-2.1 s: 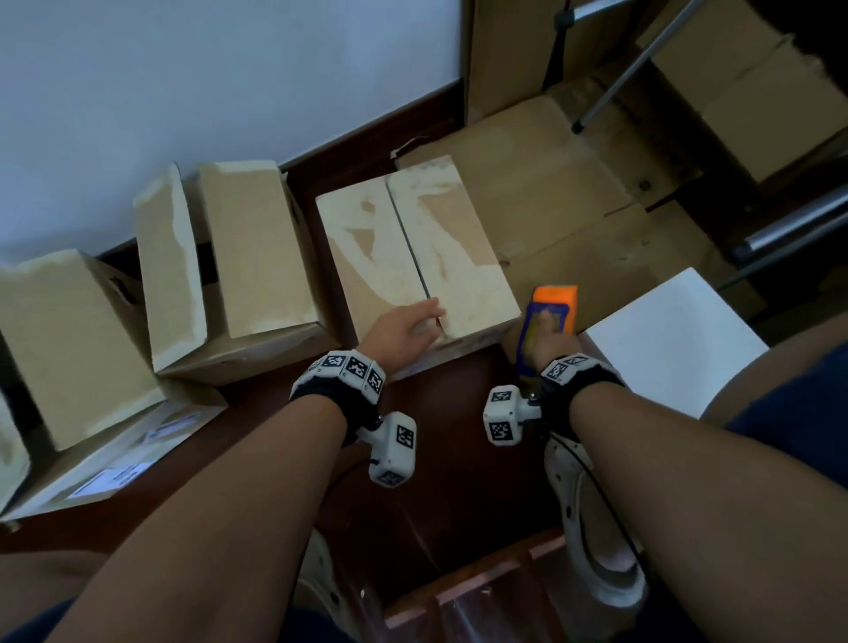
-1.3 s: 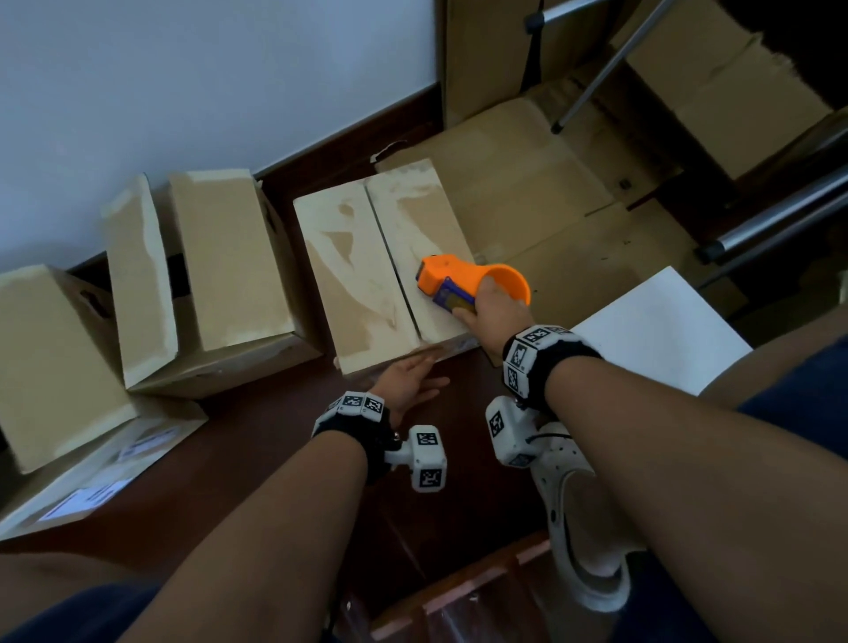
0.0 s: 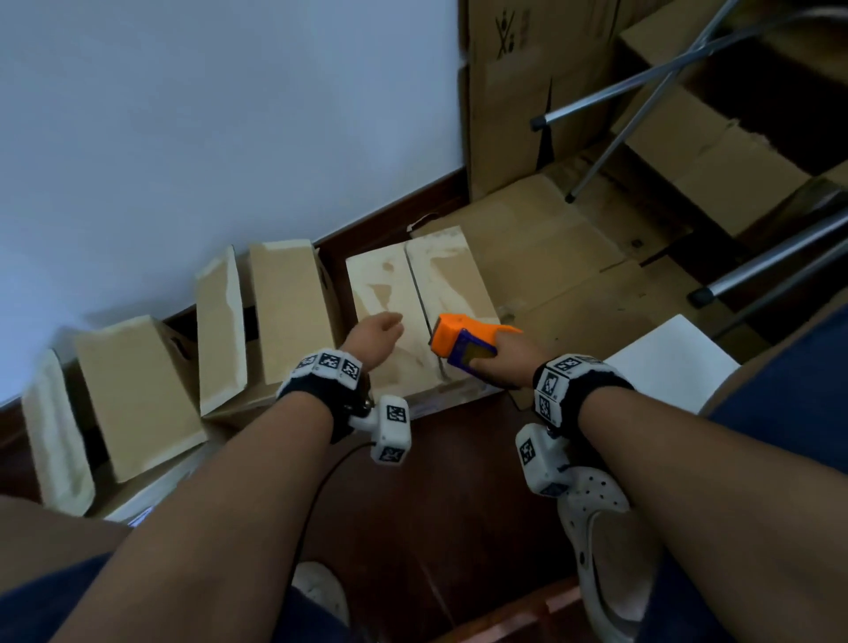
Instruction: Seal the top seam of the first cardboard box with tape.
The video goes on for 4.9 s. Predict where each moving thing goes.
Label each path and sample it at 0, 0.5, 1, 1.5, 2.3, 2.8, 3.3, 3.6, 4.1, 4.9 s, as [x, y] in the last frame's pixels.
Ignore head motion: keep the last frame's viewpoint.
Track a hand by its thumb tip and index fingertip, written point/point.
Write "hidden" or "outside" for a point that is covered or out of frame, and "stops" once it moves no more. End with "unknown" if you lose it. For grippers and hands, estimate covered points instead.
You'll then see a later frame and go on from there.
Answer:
orange and blue tape dispenser: [470, 341] [442, 410] [434, 415] [429, 410] [470, 397] [460, 388] [454, 384] [451, 384] stops
left hand: [400, 324]/[399, 315] [391, 379]/[405, 382] [389, 398]/[400, 393] [385, 391]/[392, 399] [371, 418]/[367, 411] [371, 408]/[368, 404] [373, 406]/[373, 403] [374, 408]/[374, 404] [371, 406]/[373, 402] [405, 393]/[399, 389]
right hand: [471, 363]/[491, 365] [432, 409]/[475, 417] [417, 417]/[452, 423] [416, 417]/[462, 414] [465, 402]/[504, 405] [462, 391]/[490, 398] [462, 383]/[484, 391] [458, 375]/[477, 391] stops

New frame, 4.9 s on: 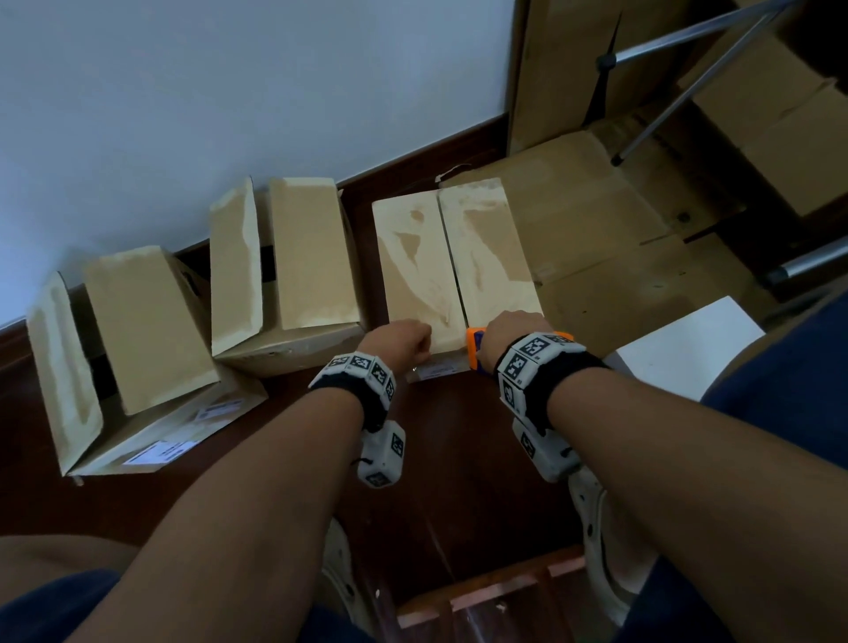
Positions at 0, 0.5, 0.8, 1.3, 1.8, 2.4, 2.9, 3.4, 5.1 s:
left hand: [428, 352]/[422, 348] [436, 358]/[428, 335] [453, 357]/[435, 335] [453, 348]/[449, 342] [407, 355]/[413, 340] [383, 355]/[385, 360] [391, 367]/[387, 361] [392, 353]/[390, 353] [391, 357]/[384, 347]
right hand: [489, 336]/[505, 353] [484, 332]/[510, 348] [484, 333]/[509, 349] [509, 338]/[511, 349] [484, 331]/[505, 349] [482, 337]/[505, 359] [476, 339]/[510, 359] stops

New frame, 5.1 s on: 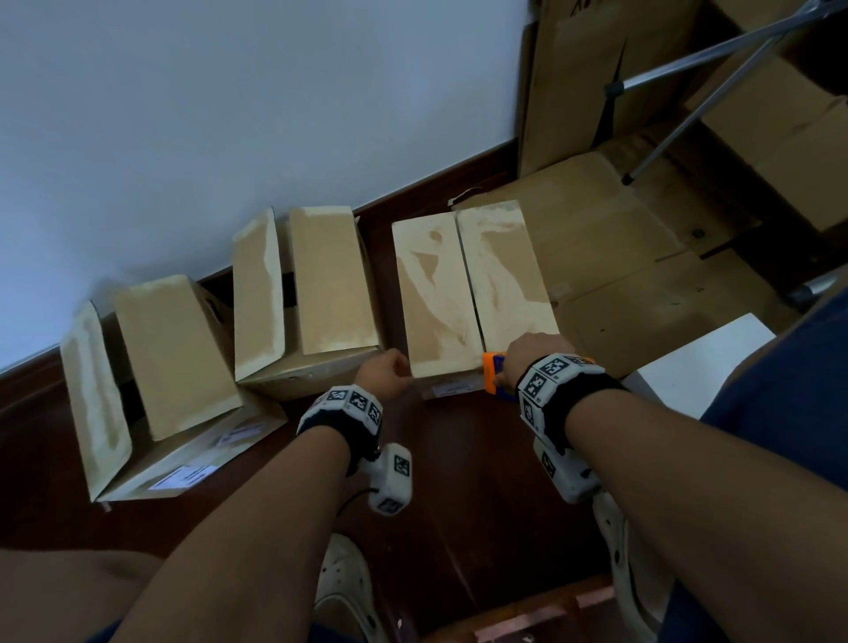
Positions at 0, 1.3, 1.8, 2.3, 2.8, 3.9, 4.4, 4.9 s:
orange and blue tape dispenser: [497, 373] [498, 373] [500, 374] [497, 368] [522, 373] [581, 356] [558, 357] [563, 341]
left hand: [409, 380]/[402, 370] [406, 362]/[402, 364] [461, 368]/[459, 359] [447, 365]/[442, 351] [443, 368]/[438, 358] [437, 366]/[442, 355] stops
right hand: [494, 364]/[530, 379] [497, 367]/[533, 375] [497, 374]/[520, 367] [495, 369]/[534, 375] [525, 376]/[567, 378] [590, 370]/[608, 368] [566, 368]/[579, 375] [568, 334]/[579, 338]

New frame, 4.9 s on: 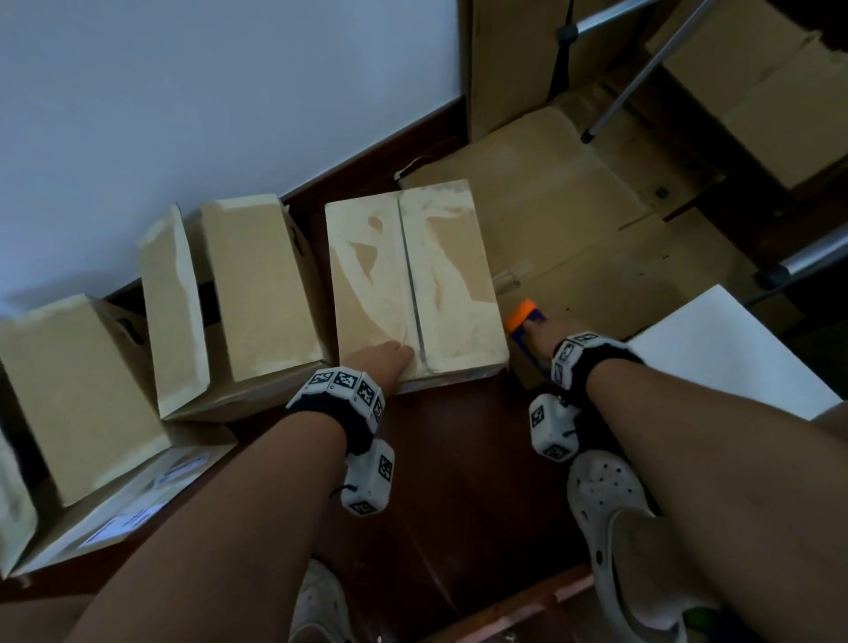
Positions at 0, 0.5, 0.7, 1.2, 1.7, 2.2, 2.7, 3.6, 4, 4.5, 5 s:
orange and blue tape dispenser: [527, 327] [417, 287] [416, 292] [426, 290] stops
left hand: [396, 377]/[402, 356] [399, 381]/[397, 359] [396, 382]/[392, 370] [438, 376]/[426, 364] [431, 375]/[433, 344] [475, 370]/[458, 350] [472, 369]/[464, 346] [497, 367]/[463, 354] [497, 366]/[462, 348] [495, 366]/[463, 347] [491, 369]/[464, 349]
right hand: [532, 324]/[543, 324] [437, 301]/[430, 275] [443, 292]/[430, 276] [444, 375]/[444, 364] [451, 372]/[437, 348] [525, 334]/[515, 334] [501, 368]/[519, 372] [519, 362]/[516, 378] [507, 359]/[513, 358] [497, 342]/[514, 377] [494, 348]/[516, 361]

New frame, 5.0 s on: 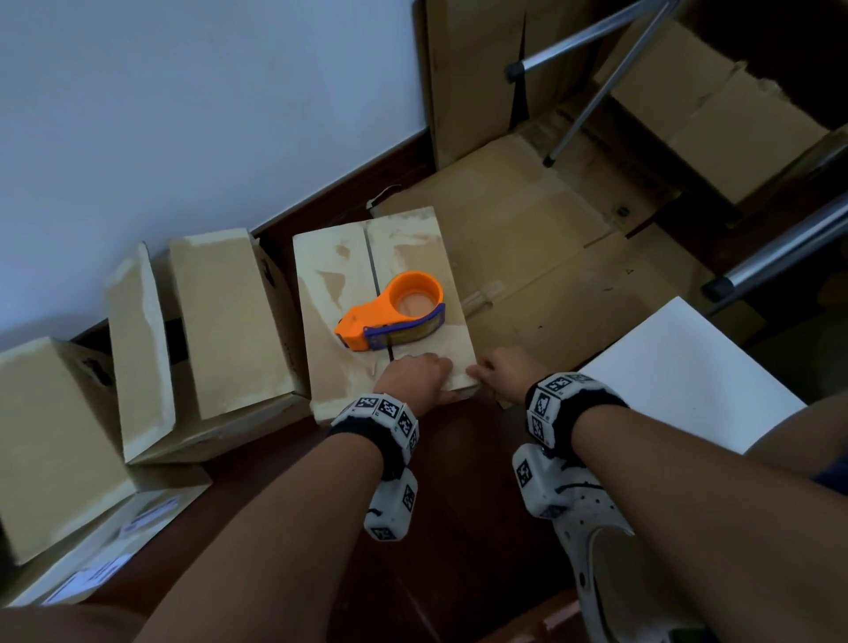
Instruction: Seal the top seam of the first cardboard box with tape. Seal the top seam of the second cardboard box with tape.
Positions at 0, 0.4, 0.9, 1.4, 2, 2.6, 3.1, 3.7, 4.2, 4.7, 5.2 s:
orange and blue tape dispenser: [392, 314] [392, 314] [392, 314] [399, 372] [441, 339] [527, 297] [543, 287] [559, 293] [550, 300] [547, 307] [560, 304]
closed cardboard box with torn patches: [382, 312] [382, 312] [388, 332] [406, 363] [412, 351] [416, 339] [401, 305] [422, 343] [404, 343] [411, 355] [421, 367]
left hand: [464, 391]/[437, 373] [462, 390]/[438, 371] [433, 427]/[425, 407] [325, 417]/[321, 405] [313, 415]/[314, 411] [376, 389]/[350, 379] [441, 386]/[438, 316] [381, 425]/[452, 398] [419, 413]/[463, 357] [405, 422]/[480, 411] [416, 430]/[453, 415]
right hand: [466, 370]/[489, 382] [467, 371]/[485, 378] [473, 396]/[491, 404] [400, 414]/[414, 386] [434, 373]/[454, 369] [505, 329]/[525, 322] [516, 313]/[529, 307] [529, 320]/[539, 332] [527, 323]/[536, 304] [523, 332]/[527, 334] [533, 328]/[537, 341]

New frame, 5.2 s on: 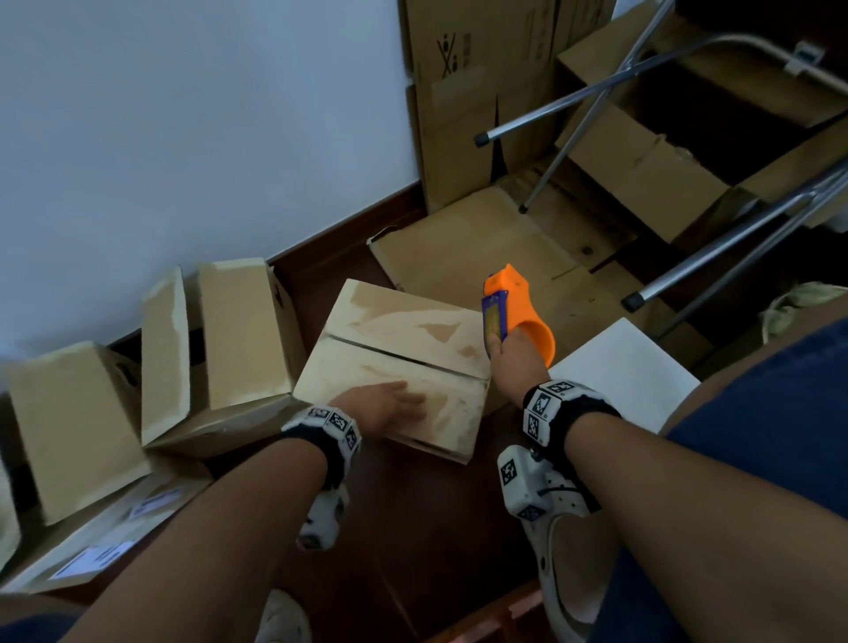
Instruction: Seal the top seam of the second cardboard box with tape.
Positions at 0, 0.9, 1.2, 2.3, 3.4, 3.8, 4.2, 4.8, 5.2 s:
orange and blue tape dispenser: [514, 316] [524, 322] [484, 343] [397, 430] [382, 439] [405, 431] [396, 423] [383, 417] [375, 416]
closed cardboard box with torn patches: [400, 366] [411, 379] [395, 334] [384, 340] stops
left hand: [395, 421]/[427, 411] [369, 390]/[337, 364] [360, 390]/[342, 355] [339, 408]/[351, 420] [307, 417]/[315, 416] [302, 417]/[304, 412] [320, 424]/[314, 410] stops
right hand: [491, 333]/[496, 346] [508, 339]/[517, 326] [484, 353]/[484, 351] [385, 420]/[426, 436] [367, 439]/[411, 438] [394, 428]/[431, 430] [390, 424]/[421, 424] [390, 413]/[408, 418] [386, 409]/[398, 413]

